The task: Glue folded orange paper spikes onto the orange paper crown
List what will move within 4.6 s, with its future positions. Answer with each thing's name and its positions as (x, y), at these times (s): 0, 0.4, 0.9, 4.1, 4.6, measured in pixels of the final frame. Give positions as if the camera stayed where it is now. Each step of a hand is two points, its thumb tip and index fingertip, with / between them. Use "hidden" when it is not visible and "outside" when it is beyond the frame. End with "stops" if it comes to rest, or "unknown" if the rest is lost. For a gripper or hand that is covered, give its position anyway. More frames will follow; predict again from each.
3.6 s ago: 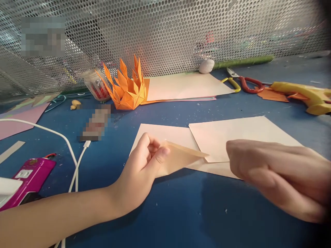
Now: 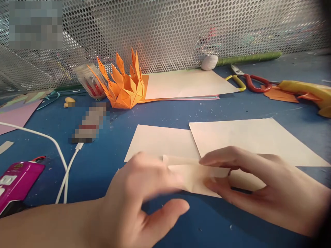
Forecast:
left hand: (187, 206)/(191, 192) (187, 207)/(199, 211) (192, 210)/(192, 185) (185, 208)/(187, 183) (171, 190)/(163, 193)

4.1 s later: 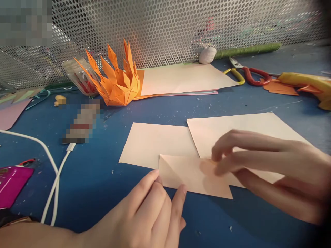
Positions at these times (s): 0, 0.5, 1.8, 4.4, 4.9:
small pale orange folding paper: (195, 176) (190, 176) (189, 170) (184, 166) (184, 168)
large cream paper sheet: (247, 132) (247, 132) (247, 132) hidden (251, 145)
left hand: (182, 213)/(184, 185) (167, 194)/(159, 197) (172, 194)/(184, 192) (173, 203)/(175, 195) (174, 206)/(170, 196)
right hand: (228, 164)/(217, 181) (202, 191)/(191, 163) unknown

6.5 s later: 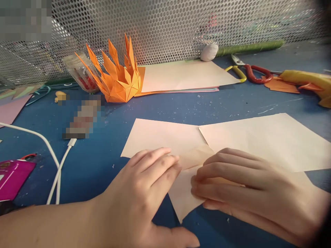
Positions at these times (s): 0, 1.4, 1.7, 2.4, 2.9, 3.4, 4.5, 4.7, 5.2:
small pale orange folding paper: (188, 182) (191, 170) (191, 174) (190, 173) (190, 174) (192, 172) (194, 173) (198, 173) (195, 178)
large cream paper sheet: (266, 143) (276, 152) stops
left hand: (198, 228)/(184, 168) (172, 184)/(188, 176) (189, 211)/(190, 180) (183, 205)/(184, 184) (184, 201)/(181, 187) (190, 218)/(187, 189) (178, 192)/(173, 205) (173, 186)/(183, 187) (181, 194)/(182, 183)
right hand: (206, 202)/(195, 199) (210, 176)/(195, 175) (211, 181)/(198, 180) (210, 175)/(201, 177) (206, 174)/(204, 176) (210, 174)/(206, 175) (238, 165)/(270, 203) (227, 169)/(219, 175) (216, 183)/(203, 182)

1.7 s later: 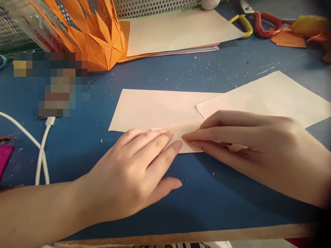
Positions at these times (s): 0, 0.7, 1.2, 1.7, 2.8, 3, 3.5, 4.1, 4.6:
small pale orange folding paper: (180, 138) (179, 138) (179, 139) (182, 137) (184, 136) (187, 136) (184, 142) (186, 142) (187, 143)
left hand: (177, 171)/(179, 144) (172, 167)/(173, 149) (172, 162)/(170, 152) (177, 177)/(176, 153) (166, 156)/(161, 168) (161, 150)/(171, 151) (169, 157)/(171, 148) (175, 171)/(184, 148) (173, 169)/(182, 148)
right hand: (200, 142)/(188, 144) (199, 137)/(190, 141) (196, 136)/(193, 139) (199, 135)/(195, 138) (231, 121)/(255, 154) (218, 128)/(208, 135) (205, 143)/(192, 145) (204, 160)/(187, 143) (200, 145)/(185, 139)

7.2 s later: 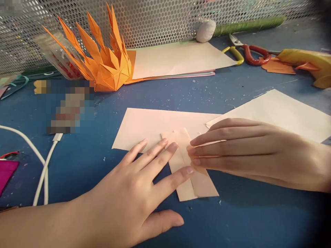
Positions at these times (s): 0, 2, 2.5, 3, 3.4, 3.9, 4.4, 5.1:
small pale orange folding paper: (187, 164) (185, 163) (184, 172) (183, 176) (183, 176) (183, 177) (183, 176) (190, 178)
left hand: (185, 213)/(192, 171) (194, 239)/(190, 167) (187, 213)/(179, 172) (191, 230)/(176, 165) (191, 230)/(172, 156) (191, 225)/(165, 158) (190, 222)/(166, 150) (177, 188)/(170, 170)

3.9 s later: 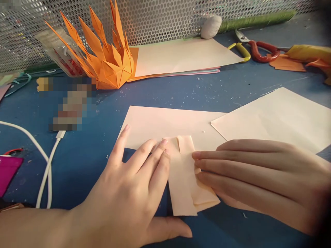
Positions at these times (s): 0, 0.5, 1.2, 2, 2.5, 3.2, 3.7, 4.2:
small pale orange folding paper: (187, 176) (188, 174) (196, 177) (193, 172) (201, 191) (192, 167) stops
left hand: (196, 224)/(169, 156) (195, 221)/(170, 149) (182, 187)/(174, 168) (184, 199)/(179, 206) (181, 184)/(177, 194) (173, 173)/(172, 189) (171, 189)/(177, 193) (171, 185)/(179, 190)
right hand: (221, 189)/(198, 181) (216, 174)/(202, 176) (217, 181)/(215, 184) unknown

